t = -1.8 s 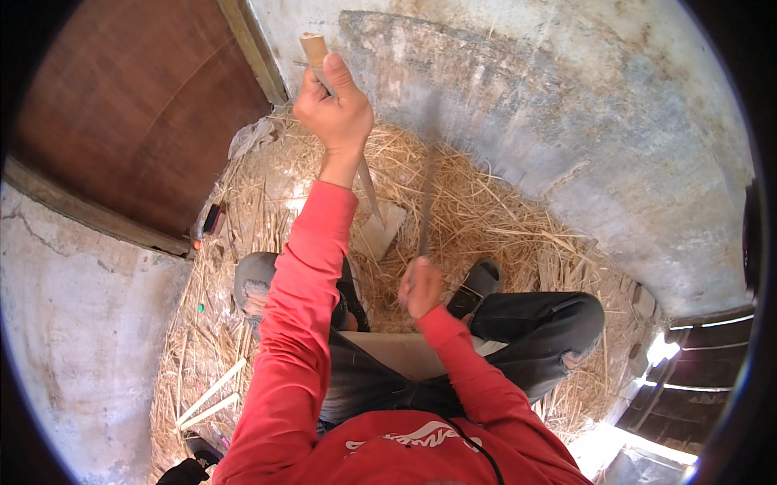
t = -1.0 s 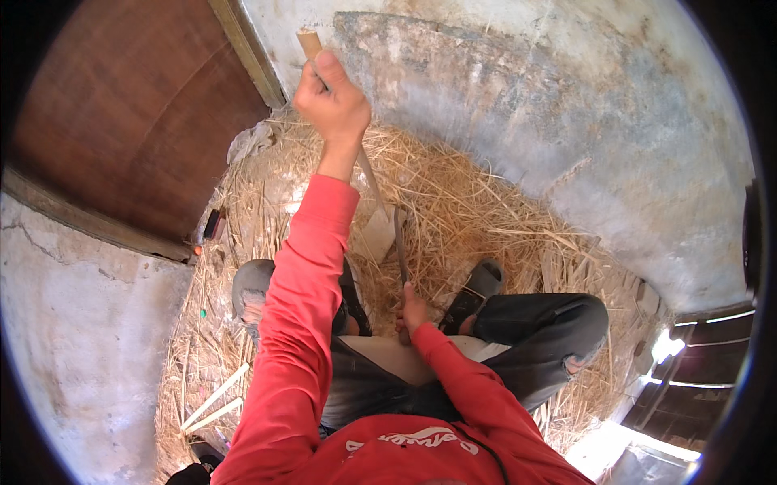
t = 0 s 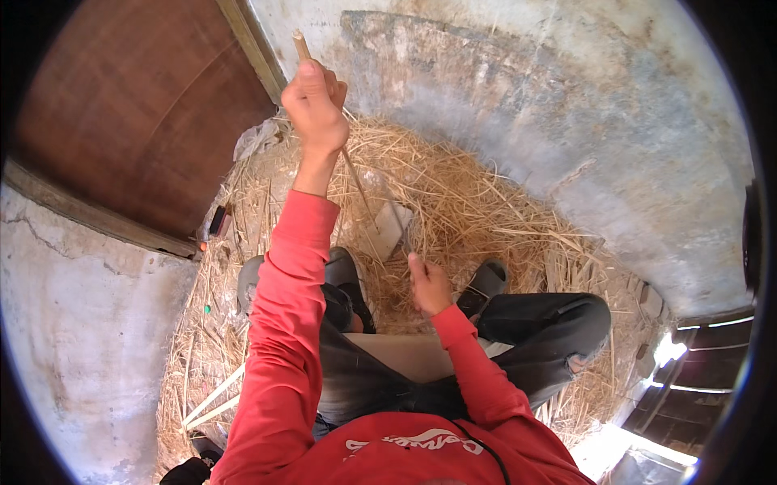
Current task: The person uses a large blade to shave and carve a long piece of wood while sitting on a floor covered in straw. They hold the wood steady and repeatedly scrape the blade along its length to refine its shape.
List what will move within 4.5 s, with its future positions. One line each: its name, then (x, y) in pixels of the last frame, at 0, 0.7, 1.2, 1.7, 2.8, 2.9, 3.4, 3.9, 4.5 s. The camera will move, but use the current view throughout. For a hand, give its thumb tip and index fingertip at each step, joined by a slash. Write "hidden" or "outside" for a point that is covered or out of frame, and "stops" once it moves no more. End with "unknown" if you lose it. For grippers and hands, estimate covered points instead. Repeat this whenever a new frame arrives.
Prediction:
machete with wooden handle: (403, 233) (441, 183) (403, 224) (394, 255) (434, 259) (439, 259) (531, 250) (643, 297) (569, 314)
yellowish bamboo strip: (346, 158) (328, 145) (316, 153) (309, 158) (316, 178) (304, 178) (218, 220) (260, 325) (255, 331)
left hand: (307, 62)/(328, 91) (260, 72)/(295, 96) (235, 88)/(277, 112) (220, 94)/(263, 118) (226, 145)/(273, 157) (194, 154)/(246, 161) (163, 345)/(171, 323) (285, 365)/(273, 366) (281, 353)/(269, 350)
right hand: (417, 257)/(419, 283) (436, 242)/(418, 263) (414, 259)/(405, 284) (402, 281)/(398, 300) (435, 294)/(427, 313) (436, 295)/(427, 314) (522, 304)/(509, 321) (603, 334)/(603, 342) (556, 343)/(561, 343)

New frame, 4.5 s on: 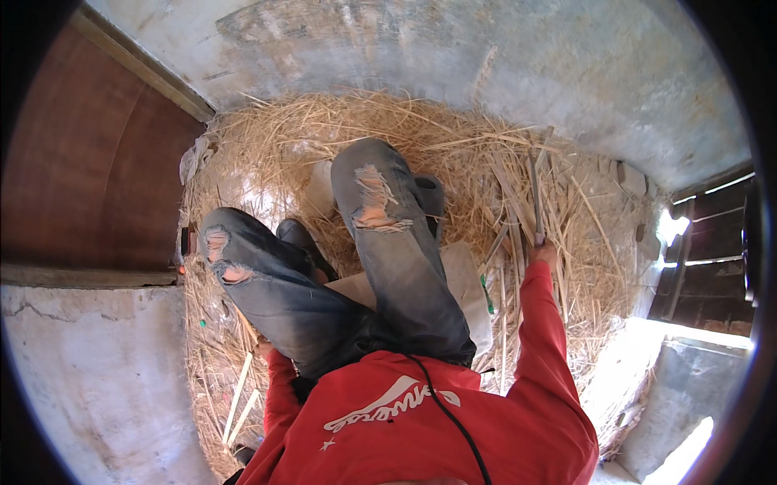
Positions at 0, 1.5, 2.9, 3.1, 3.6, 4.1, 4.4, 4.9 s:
machete with wooden handle: (537, 206) (508, 215) (662, 93) (566, 51) (300, 88) (245, 144) (273, 92) (311, 118)
yellowish bamboo strip: (246, 327) hidden hidden hidden (193, 241) stops
grey-brown bamboo strip: hidden (519, 234) (648, 144) (582, 138) (336, 171) (174, 169) (174, 150) (172, 152)
left hand: (271, 337)/(261, 339) (262, 330)/(254, 331) (210, 285)/(207, 281) (182, 245)/(180, 238) (226, 158)/(225, 152) (130, 164)/(145, 148) (160, 149)/(174, 134) (131, 131)/(140, 118)
right hand: (534, 240)/(540, 239) (504, 254)/(513, 252) (686, 195)/(678, 163) (597, 192)/(603, 158) (424, 233)/(418, 188) (331, 196)/(322, 170) (312, 184)/(324, 169) (336, 188)/(353, 188)

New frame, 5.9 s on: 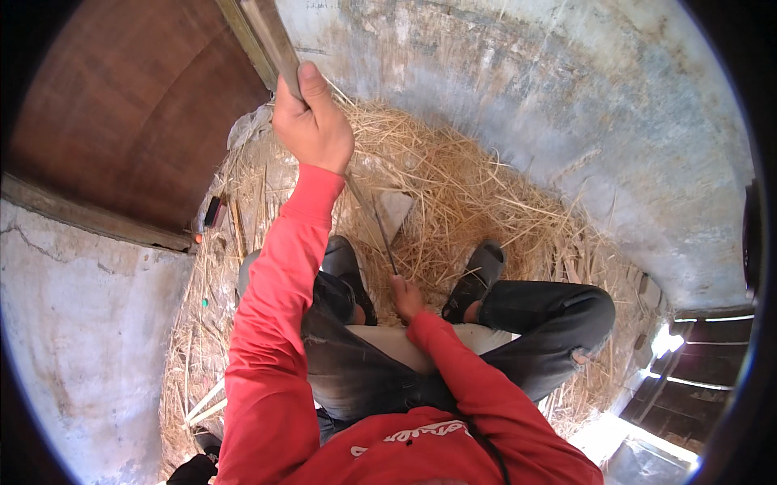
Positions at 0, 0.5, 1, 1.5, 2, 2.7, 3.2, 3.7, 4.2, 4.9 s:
machete with wooden handle: (385, 240) (398, 253) (466, 164) (458, 155) (407, 196) (465, 146) (466, 146) (412, 175) (397, 218) (431, 185)
grey-brown bamboo strip: (303, 103) (298, 110) (290, 121) (294, 120) (283, 110) (304, 89) (276, 116) (285, 108) (311, 89) (315, 86)
left hand: (305, 68)/(319, 89) (300, 74)/(315, 90) (295, 85)/(309, 100) (291, 89)/(316, 103) (255, 102)/(297, 102) (283, 86)/(322, 96) (248, 110)/(287, 108) (263, 106)/(305, 105) (296, 89)/(332, 95) (294, 83)/(332, 91)
right hand: (396, 271)/(398, 288) (396, 277)/(396, 281) (425, 254)/(414, 269) (450, 229)/(433, 250) (416, 240)/(408, 265) (439, 237)/(415, 253) (454, 223)/(437, 252) (421, 225)/(413, 253) (409, 254)/(404, 277) (426, 236)/(419, 261)

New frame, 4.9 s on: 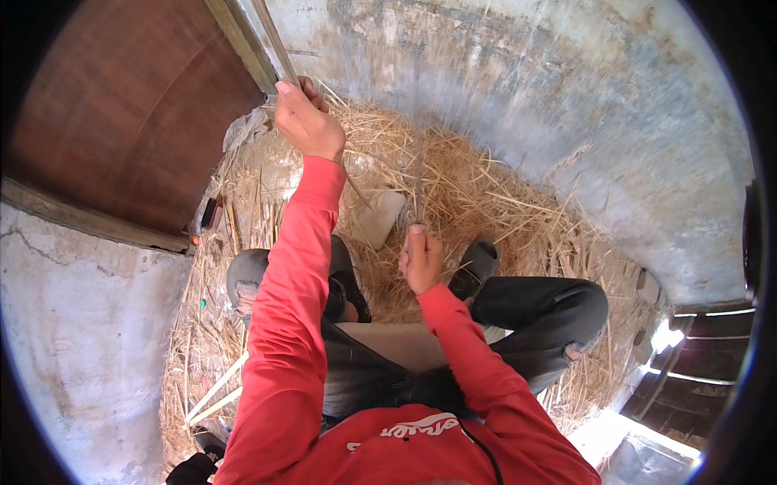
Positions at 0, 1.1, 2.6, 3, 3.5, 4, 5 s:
machete with wooden handle: (419, 182) (395, 243) (525, 141) (419, 231) (389, 260) (481, 233) (598, 249)
grey-brown bamboo strip: (297, 87) (291, 157) (345, 195) (349, 166) (332, 173) (305, 239) (412, 321)
left hand: (278, 85)/(315, 92) (231, 129)/(273, 126) outside/(315, 27) (270, 5)/(312, 36) (256, 19)/(295, 46) (113, 282)/(146, 302) (222, 369)/(242, 371)
right hand: (415, 232)/(408, 257) (401, 273)/(397, 291) (531, 243)/(484, 278) (442, 279)/(427, 312) (416, 299)/(411, 318) (445, 289)/(447, 291) (535, 258)/(542, 245)

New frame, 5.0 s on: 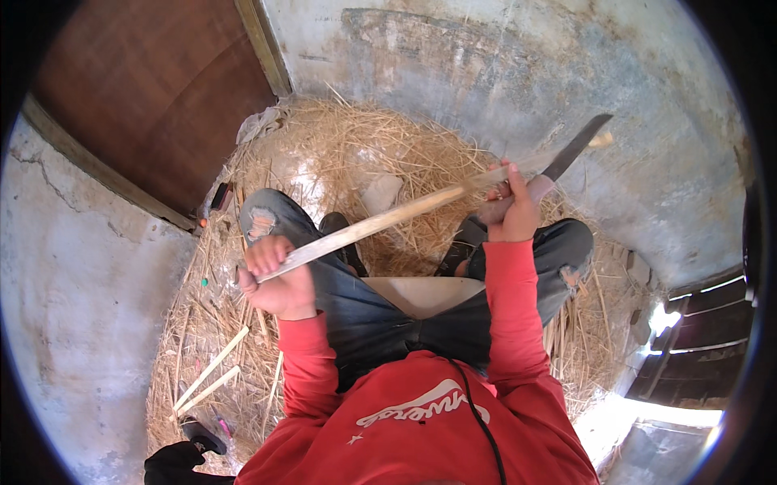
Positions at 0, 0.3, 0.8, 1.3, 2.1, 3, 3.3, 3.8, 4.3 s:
machete with wooden handle: (562, 161) (621, 159) (547, 61) (463, 39) (419, 150) (390, 178) (504, 59) (466, 81) (450, 109)
grey-brown bamboo strip: (419, 206) (504, 159) (500, 138) (387, 60) (328, 80) (359, 72) (335, 79) (342, 129) (336, 66)
left hand: (239, 264)/(257, 273) (337, 250)/(351, 236) (393, 162)/(394, 140) (398, 74)/(401, 67) (334, 52)/(344, 58) (341, 53)/(363, 74) (298, 69)/(339, 74) (314, 121)/(341, 122) (315, 43)/(339, 73)
right hand: (513, 171)/(518, 168) (555, 146)/(569, 155) (488, 162)/(512, 162) (439, 155)/(455, 154) (408, 222)/(419, 221) (412, 209)/(398, 226) (497, 125)/(462, 141) (478, 132)/(457, 159) (466, 162)/(448, 190)

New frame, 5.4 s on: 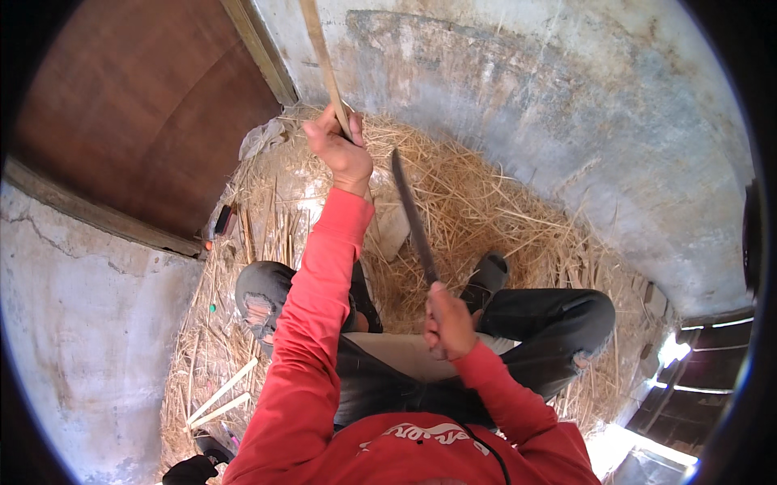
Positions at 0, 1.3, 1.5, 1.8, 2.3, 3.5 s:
machete with wooden handle: (416, 233) (511, 152) (430, 256) (490, 162) (463, 183) (418, 212)
grey-brown bamboo strip: (345, 127) (329, 146) (342, 147) (331, 153) (329, 153) (316, 164)
left hand: (293, 122)/(353, 124) (269, 153)/(334, 142) (282, 152)/(345, 146) (268, 154)/(334, 143) (271, 155)/(333, 150) (306, 136)/(309, 159)
right hand: (444, 280)/(433, 307) (502, 250)/(474, 278) (443, 294)/(430, 314) (495, 246)/(467, 278) (476, 260)/(457, 291) (431, 268)/(427, 292)

